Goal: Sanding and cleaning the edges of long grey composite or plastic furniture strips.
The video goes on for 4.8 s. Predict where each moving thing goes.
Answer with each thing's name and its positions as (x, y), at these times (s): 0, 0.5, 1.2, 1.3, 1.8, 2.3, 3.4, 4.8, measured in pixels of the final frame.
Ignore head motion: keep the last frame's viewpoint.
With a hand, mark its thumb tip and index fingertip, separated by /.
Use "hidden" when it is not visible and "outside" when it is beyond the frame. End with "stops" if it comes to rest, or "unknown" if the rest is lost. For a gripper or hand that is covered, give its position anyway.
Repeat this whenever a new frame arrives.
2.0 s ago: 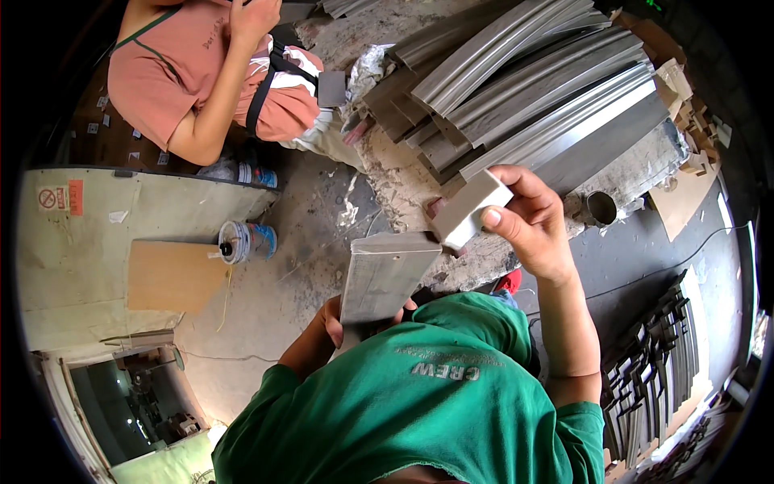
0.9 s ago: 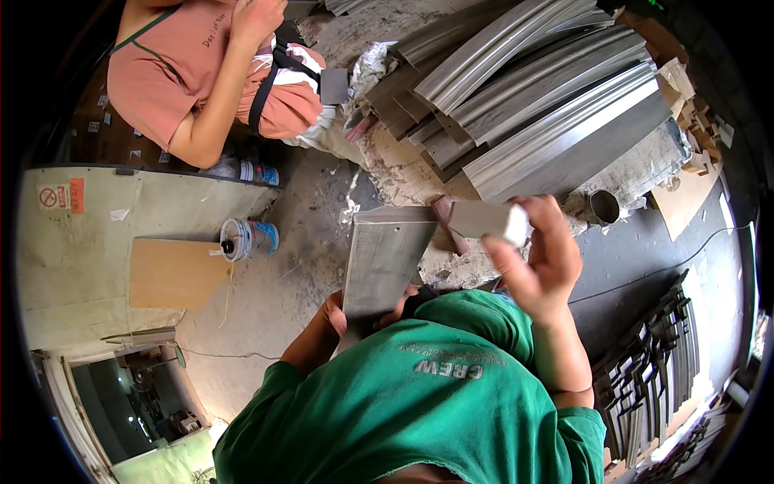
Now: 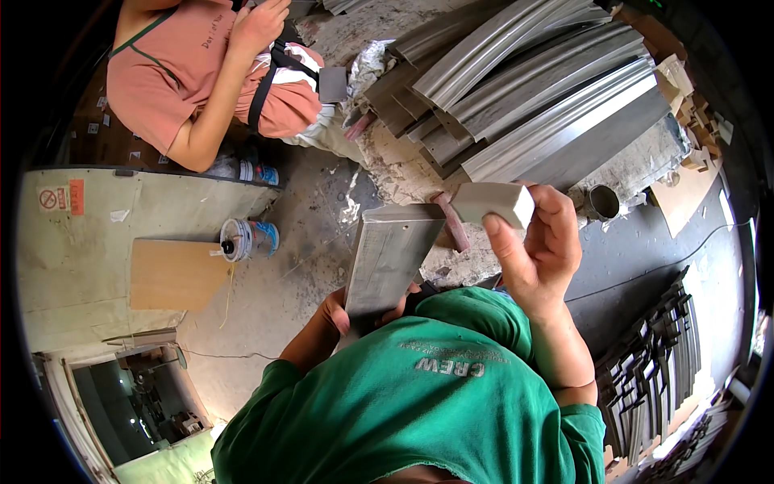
long grey furniture strip: (382, 272) (382, 272) (380, 278) (380, 277) (310, 237) (308, 234) (313, 257) (294, 281)
white-grey sanding block: (492, 204) (473, 218) (474, 197) (480, 190) (479, 193) (467, 209) (337, 138) (287, 154)
left hand: (342, 334)/(414, 284) (344, 332)/(414, 285) (339, 333)/(412, 291) (339, 332)/(412, 290) (287, 275)/(353, 218) (281, 258)/(343, 236) (284, 287)/(348, 270) (278, 314)/(327, 293)
right hand: (482, 226)/(514, 196) (470, 240)/(501, 206) (492, 190)/(488, 179) (493, 188)/(493, 174) (493, 190)/(486, 186) (484, 204)/(480, 202) (343, 148)/(360, 119) (299, 151)/(300, 143)

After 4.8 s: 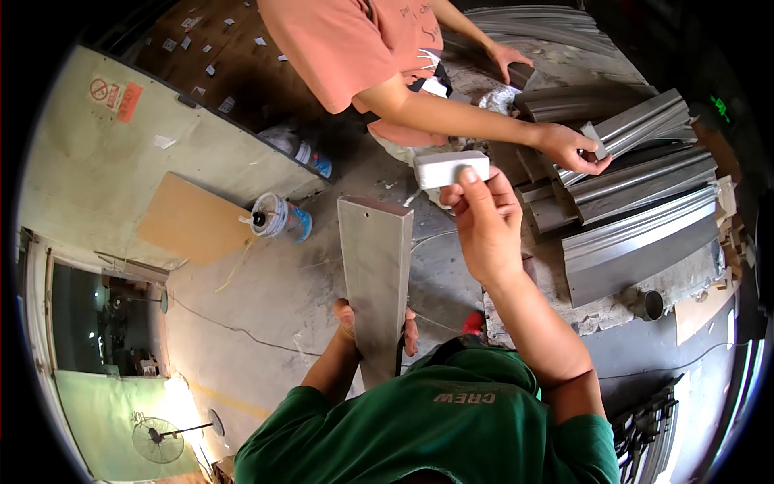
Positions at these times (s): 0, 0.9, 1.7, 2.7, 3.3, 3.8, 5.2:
long grey furniture strip: (376, 293) (429, 315) (460, 327) (463, 332) (460, 330) (459, 329) (430, 319)
white-grey sanding block: (451, 169) (548, 302) (569, 283) (573, 285) (566, 280) (572, 263) (546, 259)
left hand: (342, 320)/(410, 317) (422, 298)/(428, 312) (444, 322)/(451, 335) (446, 327)/(454, 340) (443, 325)/(452, 339) (442, 324)/(448, 337) (411, 319)/(420, 321)
right hand: (472, 175)/(464, 165) (546, 318)/(569, 301) (567, 298)/(588, 279) (574, 297)/(595, 273) (565, 296)/(586, 270) (572, 279)/(588, 251) (547, 279)/(561, 254)

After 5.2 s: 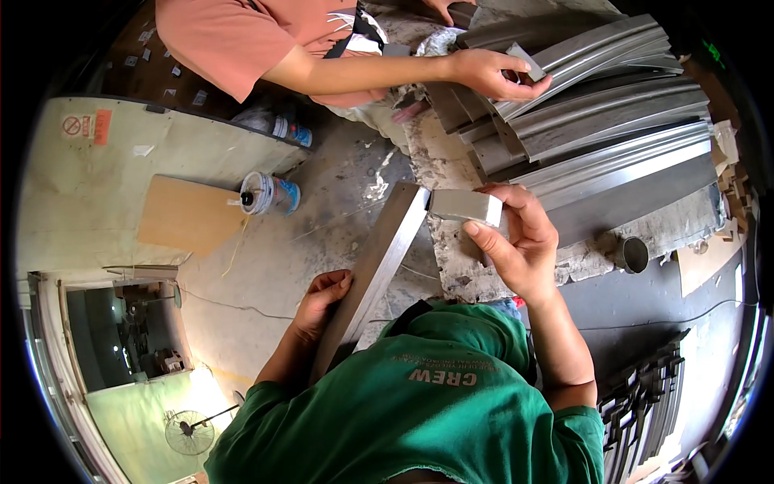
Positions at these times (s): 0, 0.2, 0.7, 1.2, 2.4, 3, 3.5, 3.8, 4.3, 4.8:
long grey furniture strip: (370, 278) (367, 279) (367, 275) (349, 268) (432, 284) (427, 311) (434, 273) (443, 284) (448, 295) (405, 283)
white-grey sanding block: (466, 207) (472, 202) (456, 193) (473, 241) (541, 250) (609, 291) (669, 257) (680, 227) (672, 231) (672, 231)
left hand: (348, 280)/(363, 281) (345, 283)/(360, 283) (346, 278)/(361, 281) (333, 288)/(360, 284) (401, 287)/(400, 281) (413, 326)/(427, 294) (419, 310)/(425, 275) (447, 315)/(445, 281) (447, 330)/(442, 289) (409, 310)/(401, 281)
right hand: (468, 230)/(486, 200) (473, 227)/(492, 195) (463, 218)/(476, 187) (492, 244)/(493, 234) (564, 253)/(555, 248) (627, 299)/(623, 287) (674, 267)/(669, 262) (678, 226)/(674, 225) (689, 215)/(687, 212) (549, 99)/(547, 84)

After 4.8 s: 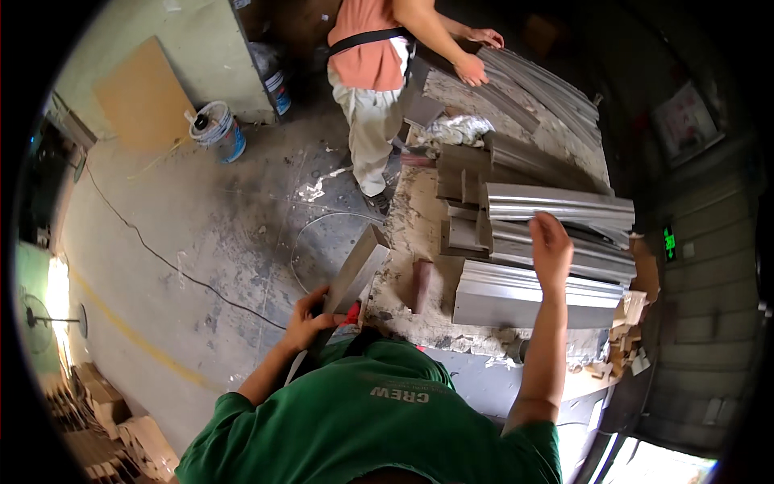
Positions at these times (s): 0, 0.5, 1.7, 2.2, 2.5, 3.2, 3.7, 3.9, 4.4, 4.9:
long grey furniture strip: (341, 294) (290, 302) (343, 232) (365, 252) (364, 259) (322, 266) (326, 270) (330, 269) (334, 267) (344, 284)
stained white rag: (460, 128) (460, 132) (551, 163) (485, 208) (470, 202) (497, 230) (469, 192) (446, 171) (418, 170) (425, 191)
left hand: (339, 319)/(335, 290) (289, 321)/(284, 298) (345, 264)/(332, 204) (366, 276)/(356, 218) (376, 280)/(366, 220) (302, 290)/(364, 253) (279, 284)/(372, 281) (288, 285)/(377, 283) (300, 278)/(370, 275) (321, 300)/(377, 288)
right hand: (533, 224)/(538, 214) (458, 146)/(472, 126) (583, 157)/(564, 146) (509, 206)/(501, 183) (438, 252)/(441, 218) (530, 238)/(528, 219) (466, 225)/(467, 201) (438, 225)/(447, 193) (407, 241)/(424, 200) (437, 253)/(428, 225)

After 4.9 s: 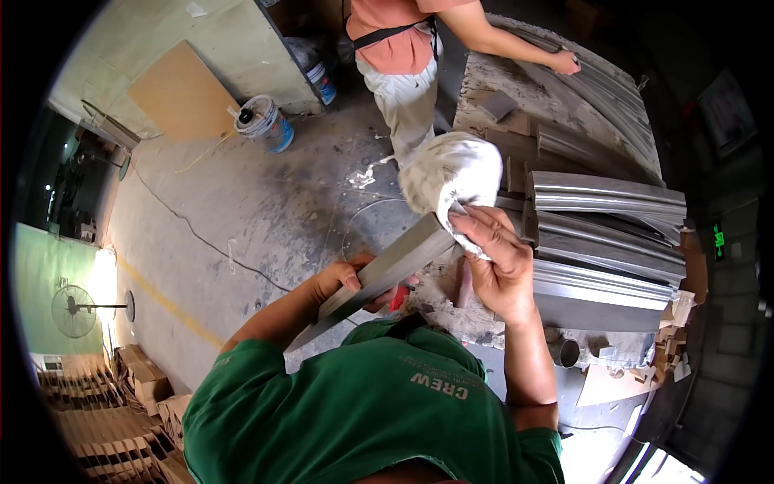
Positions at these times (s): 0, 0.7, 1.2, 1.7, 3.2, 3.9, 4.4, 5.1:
long grey furniture strip: (377, 276) (373, 257) (388, 254) (415, 264) (456, 280) (443, 284) (447, 290) (445, 293)
white-grey sanding block: (603, 348) (603, 348) (603, 348) (603, 348) (603, 361) (586, 314) (577, 318) (581, 313)
stained white rag: (452, 181) (513, 208) (474, 304) (492, 303) (506, 328) stops
left hand: (352, 293)/(414, 280) (340, 254)/(415, 277) (346, 243)/(425, 277) (363, 261)/(446, 290) (413, 278)/(477, 302) (391, 287)/(466, 316) (399, 293)/(467, 321) (397, 296)/(465, 322)
right hand: (471, 246)/(458, 217) (530, 236)/(528, 217) (450, 331)/(456, 313) (478, 330)/(487, 313) (605, 352)/(604, 360) (560, 334)/(582, 307) (548, 327)/(575, 316) (553, 324)/(586, 306)

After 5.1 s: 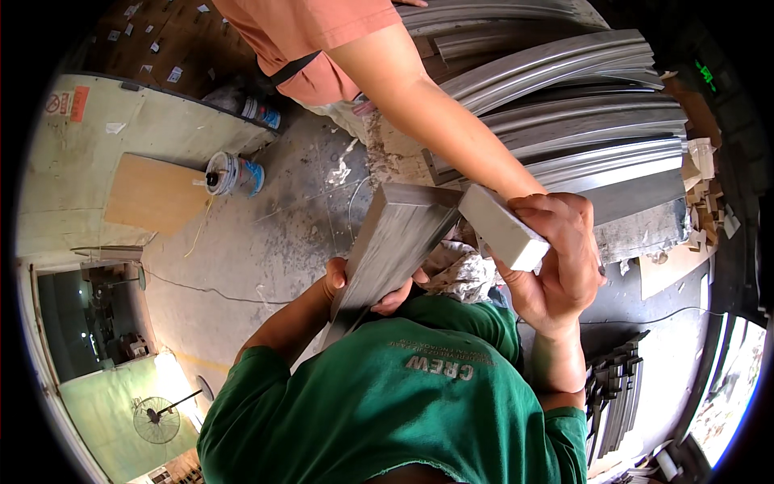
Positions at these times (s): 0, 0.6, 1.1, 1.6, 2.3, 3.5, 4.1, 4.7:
long grey furniture strip: (385, 260) (370, 254) (370, 255) (370, 256) (356, 255) (348, 248) (330, 248) (321, 256)
white-grey sanding block: (502, 227) (515, 191) (484, 199) (476, 198) (526, 177) (704, 271) (648, 250) (630, 243)
left hand: (331, 286)/(428, 278) (317, 286)/(415, 274) (319, 288)/(415, 273) (317, 291)/(414, 274) (306, 286)/(407, 269) (302, 278)/(397, 258) (289, 280)/(385, 254) (285, 289)/(373, 254)
right hand: (497, 250)/(528, 210) (513, 214)/(543, 166) (485, 228)/(501, 178) (476, 226)/(495, 171) (529, 198)/(543, 152) (700, 289)/(699, 270) (649, 261)/(645, 257) (659, 275)/(655, 271)

